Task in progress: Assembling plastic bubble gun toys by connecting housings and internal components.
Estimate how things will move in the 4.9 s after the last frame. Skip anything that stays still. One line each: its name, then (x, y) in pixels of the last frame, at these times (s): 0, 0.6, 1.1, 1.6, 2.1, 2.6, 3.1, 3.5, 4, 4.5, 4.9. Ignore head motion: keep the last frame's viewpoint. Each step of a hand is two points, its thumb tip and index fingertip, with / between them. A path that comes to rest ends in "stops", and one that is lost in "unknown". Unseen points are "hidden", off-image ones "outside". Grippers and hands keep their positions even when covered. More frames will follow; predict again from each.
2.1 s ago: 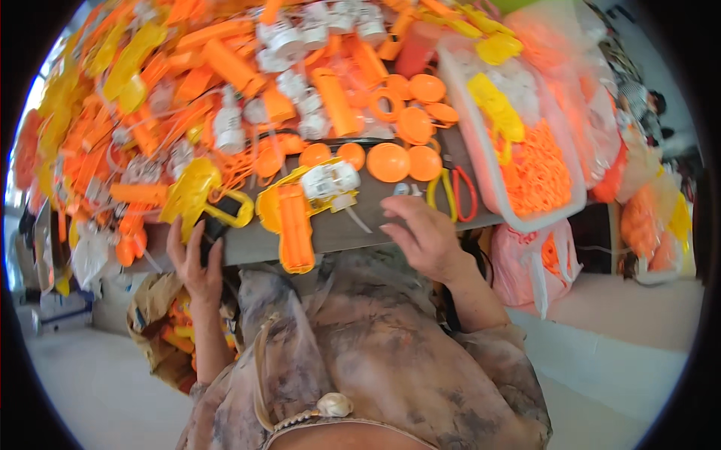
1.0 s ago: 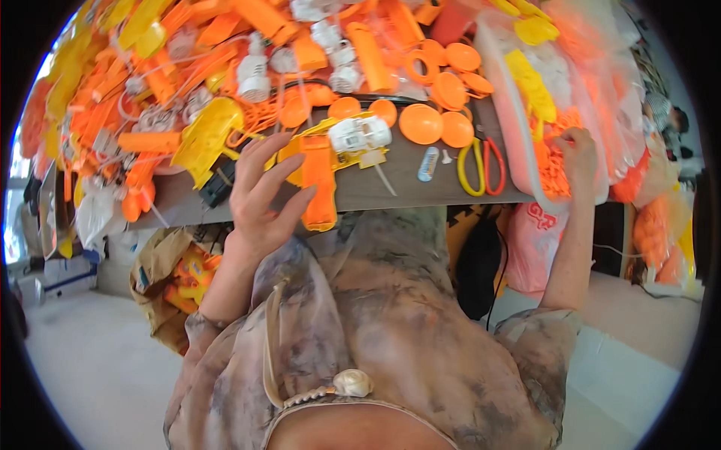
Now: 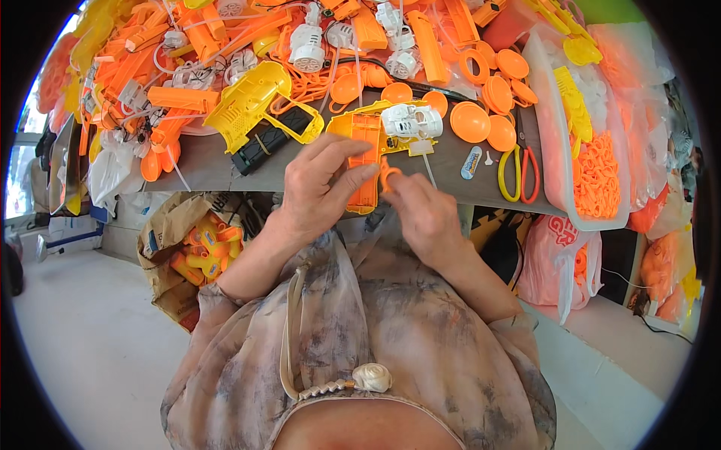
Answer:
yellow gun housing with orange battery holder and white motor: (372, 132) (374, 129) (374, 130) (361, 175) stops
yellow housing cover half: (251, 103) (251, 103) (251, 103) (259, 97) (258, 99) (234, 80) (359, 119) (387, 125) stops
small orange ring trigger: (389, 177) hidden hidden (392, 162) (391, 162) (389, 162) (388, 162) stops
left hand: (370, 171)/(367, 160) (370, 173)/(381, 149) (368, 174)/(383, 152) (253, 120)/(236, 96) (223, 110)/(213, 99) (189, 137)/(158, 106) (359, 161)/(335, 94) (382, 153)/(380, 96) (381, 152)/(379, 99) (380, 157)/(375, 100) (375, 158)/(370, 102)
right hand: (389, 202)/(390, 183) (387, 175)/(396, 171) (397, 179)/(397, 172) (398, 185)/(400, 167) (308, 116)/(306, 113) (319, 128)/(323, 116) (398, 222)/(394, 213) (446, 185)/(445, 180) (439, 174)/(438, 169) (431, 152)/(436, 135) (414, 144)/(425, 121)

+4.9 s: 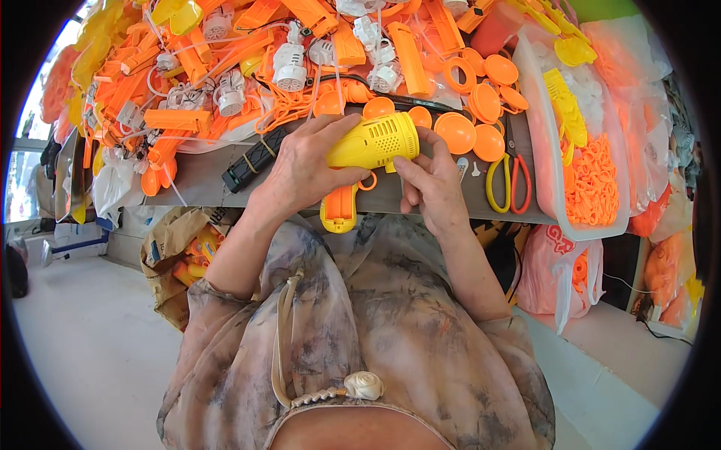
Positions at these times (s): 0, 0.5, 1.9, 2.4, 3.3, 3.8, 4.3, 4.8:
yellow gun housing with orange battery holder and white motor: (344, 189) (347, 180) (363, 210) (378, 184) (383, 125) (302, 142) (308, 187) (289, 150)
yellow housing cover half: (370, 142) (370, 142) (327, 200) (381, 214) (395, 136) (277, 127) (279, 182) (265, 140)
small orange ring trigger: (366, 180) (368, 182) (373, 229) hidden hidden (335, 136) (344, 176) (308, 125)
left hand: (360, 174)/(353, 118) (363, 172)/(351, 109) (338, 248)/(338, 167) (362, 232)/(368, 162) (378, 148)/(375, 60) (276, 147)/(306, 79) (274, 196)/(292, 120) (256, 134)/(272, 103)
right hand: (397, 159)/(411, 134) (399, 162)/(415, 130) (409, 198)/(396, 140) (373, 240)/(399, 150) (412, 126)/(448, 76) (401, 211)/(417, 131) (398, 212)/(384, 171) (417, 141)/(422, 118)

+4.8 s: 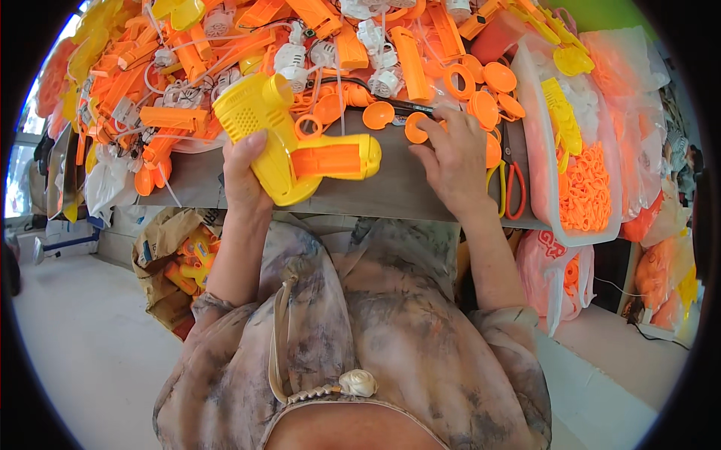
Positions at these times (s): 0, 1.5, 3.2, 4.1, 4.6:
yellow gun housing with orange battery holder and white motor: (288, 152) (317, 168) (329, 208) (339, 198) (343, 197)
yellow housing cover half: (264, 141) (294, 150) (310, 199) (318, 186) (323, 187)
small orange ring trigger: (309, 127) (344, 149) (351, 200) (361, 186) (367, 185)
small orange end cap: (417, 127) (400, 193) (406, 231) (413, 218) (414, 218)
small orange collar ring: hidden hidden hidden (488, 128) (457, 130)
left hand: (256, 135)/(272, 104) (287, 146)/(315, 110) (296, 184)/(321, 143) (306, 162)/(329, 132) (318, 161)/(342, 132)
right hand: (416, 146)/(422, 124) (404, 199)/(398, 168) (506, 131)/(507, 125) (489, 136)/(493, 132) (468, 144)/(471, 135)

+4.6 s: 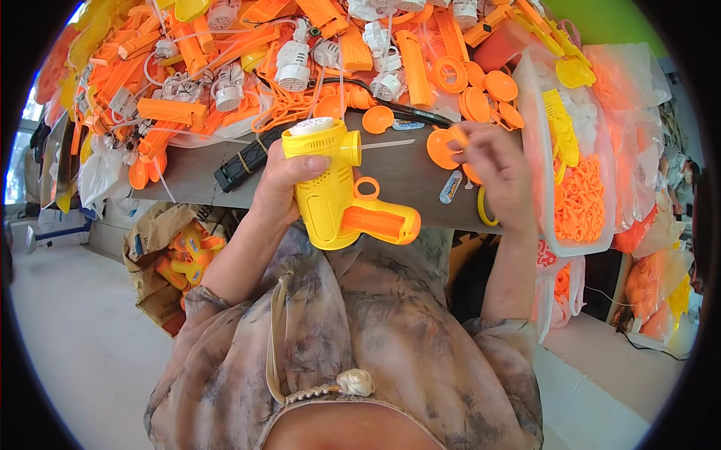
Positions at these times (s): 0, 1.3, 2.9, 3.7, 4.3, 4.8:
yellow gun housing with orange battery holder and white motor: (341, 200) (358, 210) (375, 208) (393, 182) (362, 216) (350, 203)
yellow housing cover half: (322, 189) (348, 214) (359, 203) (396, 206) (345, 196) (335, 187)
small orange ring trigger: (366, 189) hidden (388, 227) (381, 230) (376, 232) (371, 209)
small orange collar ring: (457, 137) (388, 178) (417, 213) hidden hidden (384, 177)
left hand: (319, 163)/(343, 134) (364, 213)/(352, 155) (376, 238)/(381, 168) (370, 220)/(351, 156) (367, 238)/(382, 151) (354, 200)/(361, 138)
right hand: (468, 152)/(472, 144) (387, 199)/(397, 157) (417, 231)/(449, 145) (462, 217)/(453, 161) (366, 188)/(381, 141) (455, 85)/(457, 75)

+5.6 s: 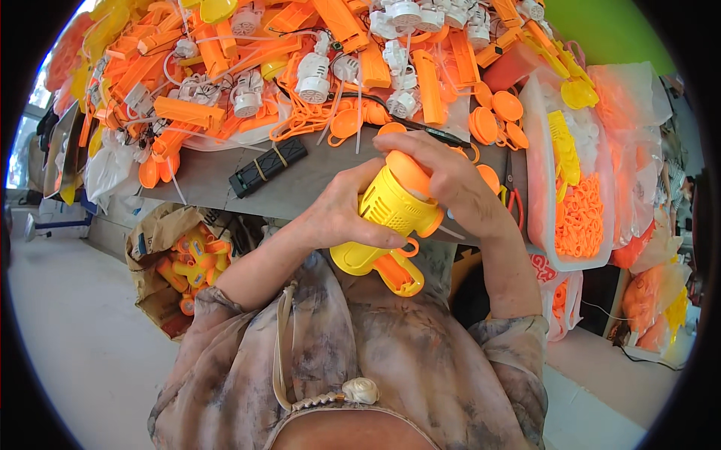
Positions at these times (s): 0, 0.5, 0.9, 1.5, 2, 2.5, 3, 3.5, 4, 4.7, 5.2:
yellow gun housing with orange battery holder and white motor: (386, 234) (384, 238) (382, 266) (379, 288) (387, 286) (401, 248) (387, 236) (375, 228) (365, 213) (369, 224) (388, 225)
yellow housing cover half: (382, 217) (377, 220) (375, 248) (372, 271) (380, 273) (401, 232) (398, 225) (387, 216) (376, 199) (377, 211) (398, 214)
small orange ring trigger: (409, 247) (406, 248) (401, 273) (398, 298) (404, 302) (424, 264) (388, 262) (377, 252) (367, 236) (375, 246) (392, 247)
small orange collar ring: (431, 223) (427, 226) (417, 247) (417, 263) (423, 270) (443, 249) (428, 268) (416, 256) (404, 240) (411, 246) (427, 249)
large orange nozzle ring: (410, 174) (399, 183) (390, 207) (390, 235) (401, 244) (434, 236) (470, 228) (454, 216) (444, 202) (442, 205) (463, 212)
left hand: (402, 239)/(410, 180) (397, 241)/(406, 186) (395, 256)/(398, 201) (388, 287)/(393, 216) (396, 291)/(401, 216) (416, 269)/(422, 203) (376, 227)/(368, 188) (367, 217)/(358, 181) (316, 183)/(313, 146) (245, 133)/(245, 122) (259, 142)/(259, 124)
right hand: (427, 175)/(385, 150) (421, 201)/(379, 153) (408, 211)/(373, 187) (390, 273)/(407, 231) (398, 277)/(419, 241) (425, 219)/(421, 176) (466, 233)/(455, 193) (462, 225)/(445, 192) (439, 206)/(436, 178) (433, 210)/(429, 183) (454, 216)/(451, 186)

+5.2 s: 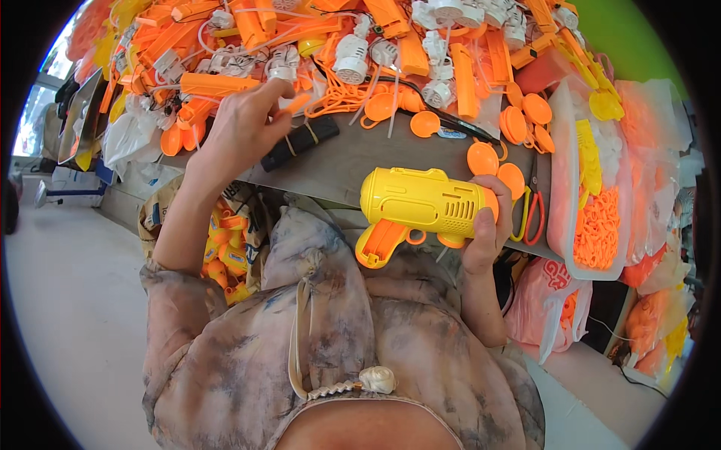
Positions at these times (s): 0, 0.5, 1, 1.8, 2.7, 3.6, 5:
yellow gun housing with orange battery holder and white motor: (413, 214) (442, 227) (430, 229) (416, 217) (415, 226) (486, 199) (397, 210)
yellow housing cover half: (424, 202) (452, 219) (436, 218) (426, 205) (425, 213) (501, 190) (408, 198)
small orange ring trigger: (416, 236) (443, 249) (435, 249) hidden (414, 250) (476, 218) (399, 232)
small orange collar ring: (451, 241) (475, 254) (468, 251) (441, 232) (449, 255) (504, 239) (438, 235)
large orange nozzle ring: (490, 206) (510, 223) (495, 217) (471, 196) (491, 222) (549, 225) hidden
narrow orange trim strip: (297, 103) (384, 178) (394, 179) (425, 178) (423, 181) (505, 157) (401, 162)
orange domed cap: hidden hidden hidden hidden hidden (450, 145) (343, 191)
left hand: (288, 119)/(289, 100) (368, 166)/(389, 157) (386, 188)/(392, 179) (412, 226)/(427, 161) (400, 235)/(399, 170) (443, 139)/(437, 130) (356, 113)/(406, 145)
right hand: (480, 210)/(479, 180) (506, 228)/(502, 197) (486, 224)/(486, 192) (464, 201)/(460, 172) (487, 221)/(478, 195) (547, 223)/(547, 199) (480, 195)/(461, 180)

